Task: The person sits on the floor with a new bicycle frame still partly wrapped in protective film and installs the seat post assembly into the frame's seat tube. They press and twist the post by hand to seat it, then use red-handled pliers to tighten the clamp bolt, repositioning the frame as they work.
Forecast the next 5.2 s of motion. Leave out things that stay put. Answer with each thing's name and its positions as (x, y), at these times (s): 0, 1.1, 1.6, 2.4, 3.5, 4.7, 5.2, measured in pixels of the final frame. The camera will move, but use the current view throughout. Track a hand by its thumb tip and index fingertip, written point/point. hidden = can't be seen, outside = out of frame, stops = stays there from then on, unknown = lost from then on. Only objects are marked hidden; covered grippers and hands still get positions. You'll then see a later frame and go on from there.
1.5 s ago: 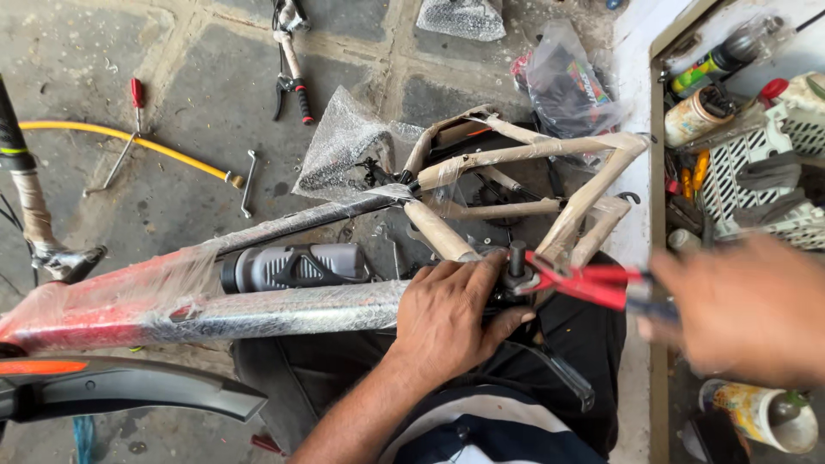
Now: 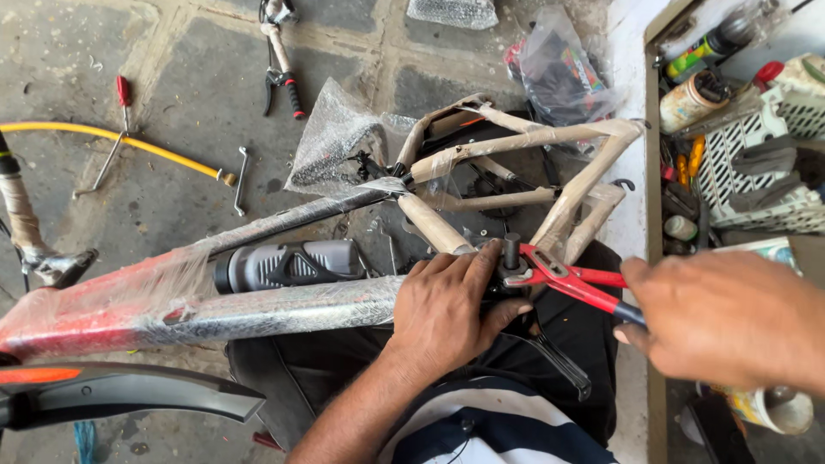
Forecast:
red-handled pliers: (583, 285) (577, 253) (576, 252) (584, 269) (581, 268) (577, 257) (574, 253)
right hand: (637, 327)/(654, 282) (586, 285)/(596, 239) (579, 281)/(589, 244) (592, 298)/(612, 267) (586, 295)/(602, 268) (577, 282)/(584, 246) (565, 276)/(575, 246)

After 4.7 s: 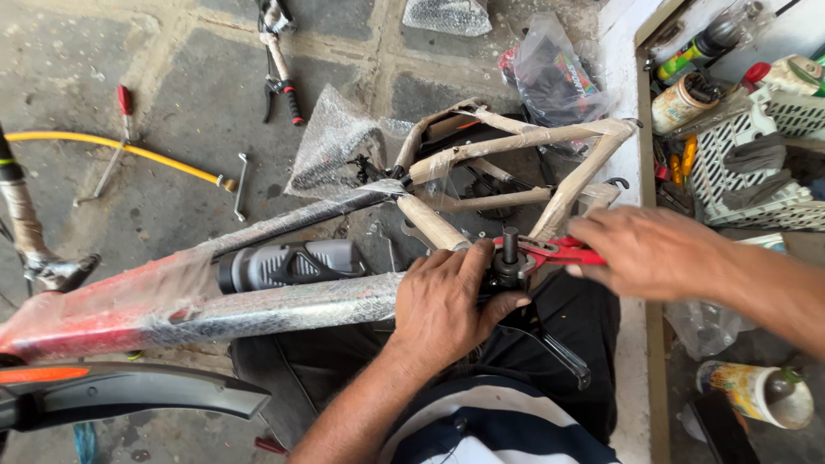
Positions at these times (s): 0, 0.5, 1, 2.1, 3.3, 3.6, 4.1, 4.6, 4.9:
red-handled pliers: (574, 251) (571, 248) (570, 248) (594, 260) (572, 244) (584, 268) (579, 246) (594, 277) (579, 241)
right hand: (574, 276)/(580, 241) (562, 270)/(571, 241) (571, 272)/(575, 243) (682, 294)/(647, 236) (609, 268)/(604, 218) (648, 304)/(654, 249) (629, 263)/(617, 206) (676, 315)/(707, 277) (618, 260)/(614, 199)

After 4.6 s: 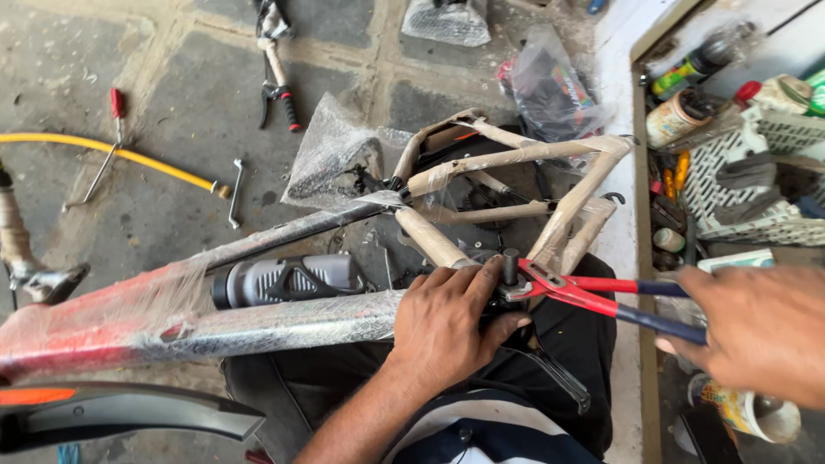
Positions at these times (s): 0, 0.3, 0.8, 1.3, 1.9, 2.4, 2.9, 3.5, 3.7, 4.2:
red-handled pliers: (590, 294) (575, 257) (586, 292) (581, 274) (586, 283) (578, 270) (567, 259) (575, 270) (587, 307) (593, 309)
left hand: (527, 324)/(495, 255) (525, 323)/(486, 270) (522, 323)/(487, 252) (518, 324)/(493, 258) (518, 325)/(491, 263) (519, 325)/(490, 263) (517, 327)/(485, 275) (519, 330)/(492, 272) (521, 331)/(497, 267) (522, 327)/(498, 262)
right hand: (671, 335)/(702, 297) (614, 277)/(610, 216) (671, 345)/(669, 273) (629, 320)/(629, 268) (643, 320)/(653, 265) (625, 301)/(628, 259) (591, 281)/(580, 233) (613, 296)/(607, 240) (654, 356)/(667, 303) (655, 348)/(681, 302)

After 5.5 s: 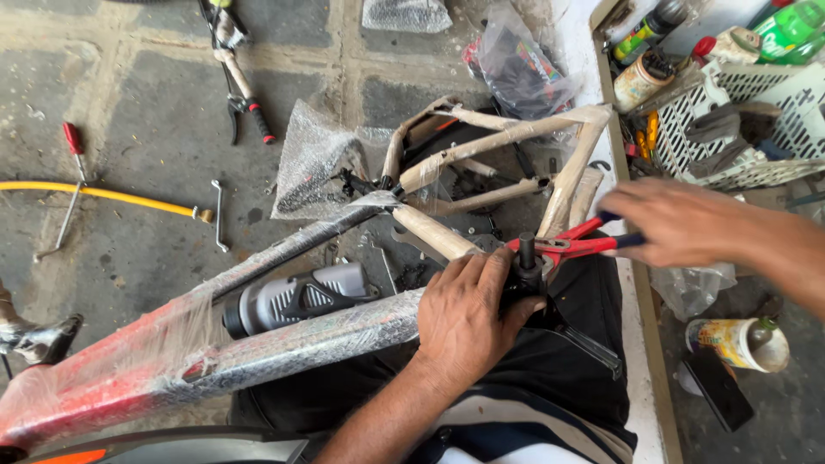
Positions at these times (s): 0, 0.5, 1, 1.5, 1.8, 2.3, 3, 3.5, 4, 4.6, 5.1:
red-handled pliers: (585, 240) (582, 241) (585, 253) (538, 225) (527, 228) (530, 230) (547, 235) (542, 239) (541, 236) (530, 233) (540, 232)
left hand: (538, 306)/(507, 247) (540, 307)/(506, 245) (536, 307)/(502, 243) (632, 222)/(618, 174) (609, 216)/(591, 172) (621, 219)/(595, 191) (669, 247)/(656, 240) (661, 249)/(651, 241) (637, 225)/(620, 225) (610, 218)/(595, 219) (632, 223)/(607, 215)
right hand: (615, 256)/(598, 202) (619, 264)/(617, 214) (646, 283)/(632, 237) (630, 224)/(629, 210) (636, 228)/(623, 211) (654, 229)/(633, 187) (691, 278)/(689, 219) (684, 267)/(686, 217) (656, 244)/(641, 202) (621, 220)/(587, 190) (657, 225)/(619, 186)

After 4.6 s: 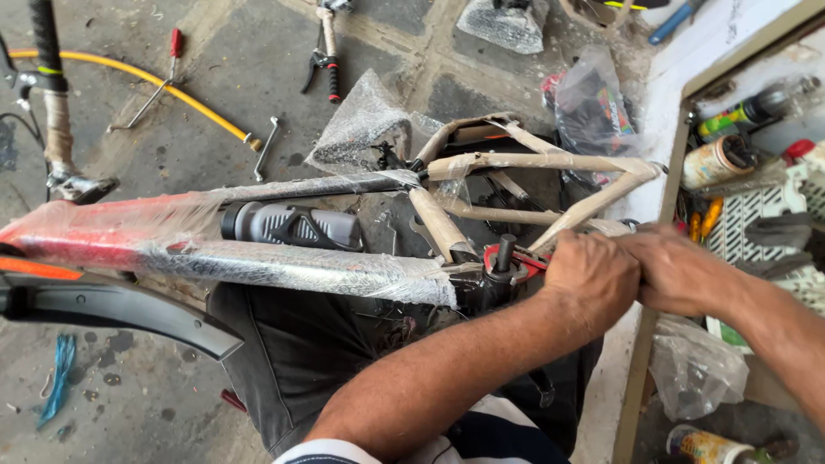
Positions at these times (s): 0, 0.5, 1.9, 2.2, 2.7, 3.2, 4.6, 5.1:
red-handled pliers: (535, 262) (543, 263) (549, 275) (547, 265) (544, 265) (534, 257) (636, 293) (660, 305)
left hand: (617, 273)/(603, 269) (636, 282)/(614, 266) (660, 305)/(652, 307) (646, 276)/(637, 278) (642, 276)/(633, 275) (632, 271)/(618, 268) (480, 248)/(474, 242) (477, 252)/(472, 247)
right hand: (632, 282)/(608, 240) (667, 299)/(641, 246) (688, 335)/(680, 287) (668, 310)/(656, 246) (654, 301)/(638, 251) (640, 298)/(631, 229) (631, 358)/(615, 339) (524, 384)/(512, 382)

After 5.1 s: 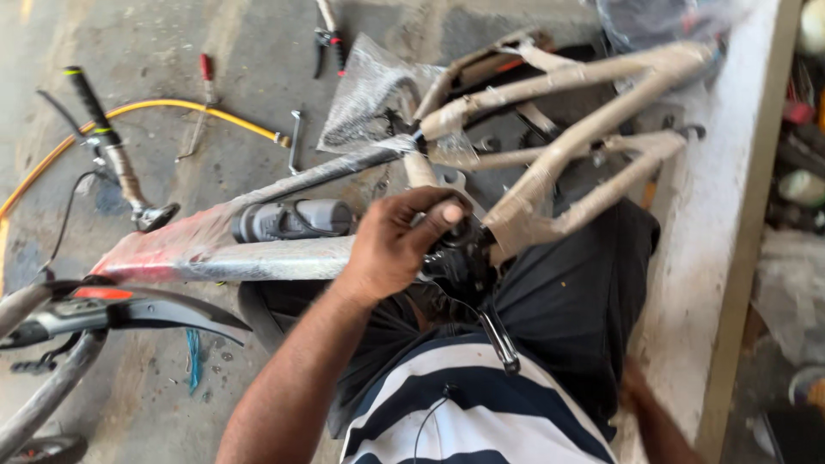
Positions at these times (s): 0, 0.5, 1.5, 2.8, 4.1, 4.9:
red-handled pliers: (750, 224) (791, 237) (616, 199) (621, 196) (569, 188) (679, 231)
film-wrapped bicycle frame: (316, 258) (332, 253) (362, 251) (364, 249) (371, 242) (371, 242)
left hand: (458, 211)/(464, 203) (479, 236)/(467, 169) (506, 270)/(486, 202) (502, 267)/(486, 208) (673, 184)/(664, 183) (624, 252)/(622, 184)
right hand: (592, 332)/(581, 329) (710, 287)/(704, 267) (688, 231)/(641, 159) (666, 224)/(664, 152) (681, 204)/(645, 150) (655, 267)/(665, 222)

